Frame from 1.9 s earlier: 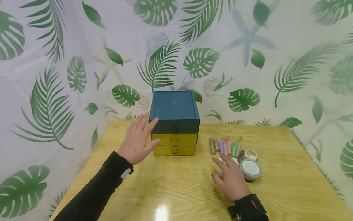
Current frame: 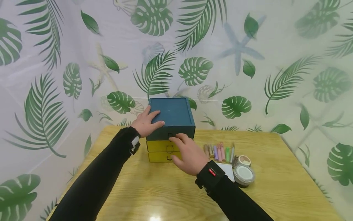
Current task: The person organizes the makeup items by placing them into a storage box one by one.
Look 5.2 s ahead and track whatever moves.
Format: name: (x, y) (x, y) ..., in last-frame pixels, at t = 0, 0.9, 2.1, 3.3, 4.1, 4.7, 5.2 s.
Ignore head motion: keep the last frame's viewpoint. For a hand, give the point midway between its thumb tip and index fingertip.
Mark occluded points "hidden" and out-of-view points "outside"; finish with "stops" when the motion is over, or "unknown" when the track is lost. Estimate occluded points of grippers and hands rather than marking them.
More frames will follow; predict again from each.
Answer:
dark blue drawer: (171, 133) (171, 135) (171, 141) (173, 148) (170, 151) stops
white square box: (226, 171) (226, 171) (226, 171) (226, 171) (226, 171) (226, 171) (215, 169)
right hand: (176, 143) (176, 147) (178, 159) (179, 171) (198, 168) (216, 165) (215, 167)

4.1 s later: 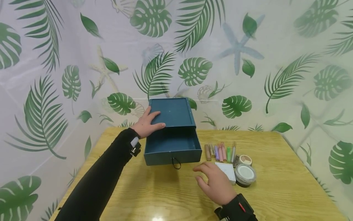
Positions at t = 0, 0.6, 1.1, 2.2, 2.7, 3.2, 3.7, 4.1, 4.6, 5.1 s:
white square box: (227, 171) (227, 171) (218, 171) (213, 135) (189, 130) (165, 141) (162, 142) (159, 143) stops
right hand: (199, 168) (217, 165) (216, 167) (212, 131) (191, 129) (168, 139) (163, 139) (162, 140) (161, 143) (160, 143)

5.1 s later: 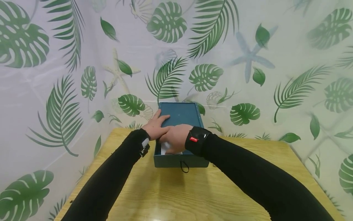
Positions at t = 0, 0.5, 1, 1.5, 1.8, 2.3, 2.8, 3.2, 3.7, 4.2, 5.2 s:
round clear silver compact: (252, 178) (252, 178) (252, 178) (252, 178) (252, 178) (248, 177) (247, 177) (247, 174) (236, 153) (219, 136) (189, 146)
right hand: (170, 146) (180, 140) (206, 137) (226, 148) (233, 158) (239, 169) (242, 172) (242, 168) (231, 149) (214, 133) (191, 144)

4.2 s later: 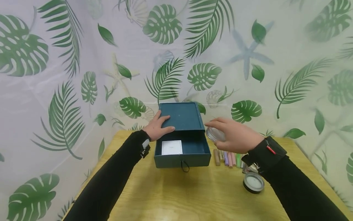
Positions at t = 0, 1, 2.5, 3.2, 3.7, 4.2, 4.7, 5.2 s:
round clear silver compact: (216, 134) (188, 146) (188, 142) (189, 139) stops
round black powder jar with clear lid: (254, 183) (254, 183) (254, 183) (254, 183) (254, 183) (254, 183) (246, 182) (244, 183)
right hand: (213, 132) (191, 143) (192, 141) (200, 139) (217, 145) (238, 166) (243, 175) (239, 176)

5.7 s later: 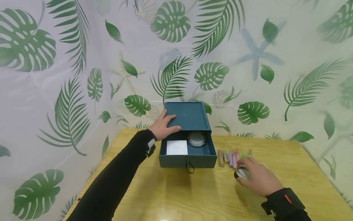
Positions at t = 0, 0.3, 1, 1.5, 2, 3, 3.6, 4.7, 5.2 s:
round black powder jar with clear lid: (243, 173) (238, 157) (201, 141) (197, 145) (195, 146) (195, 148) (192, 143) stops
right hand: (237, 167) (230, 149) (199, 140) (198, 146) (194, 145) (193, 143) (190, 146) (189, 170) (189, 163)

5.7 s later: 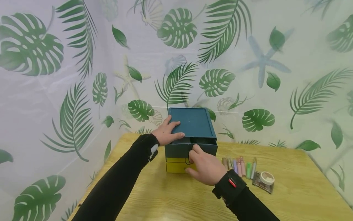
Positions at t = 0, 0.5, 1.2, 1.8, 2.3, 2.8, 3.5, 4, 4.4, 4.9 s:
yellow drawer: (181, 160) (181, 160) (181, 160) (181, 160) (189, 158) (189, 162) (190, 163) (191, 168) (191, 173) (192, 173)
right hand: (193, 163) (193, 160) (193, 156) (197, 149) (193, 163) (194, 166) (194, 173) (195, 184) (196, 194) (208, 192)

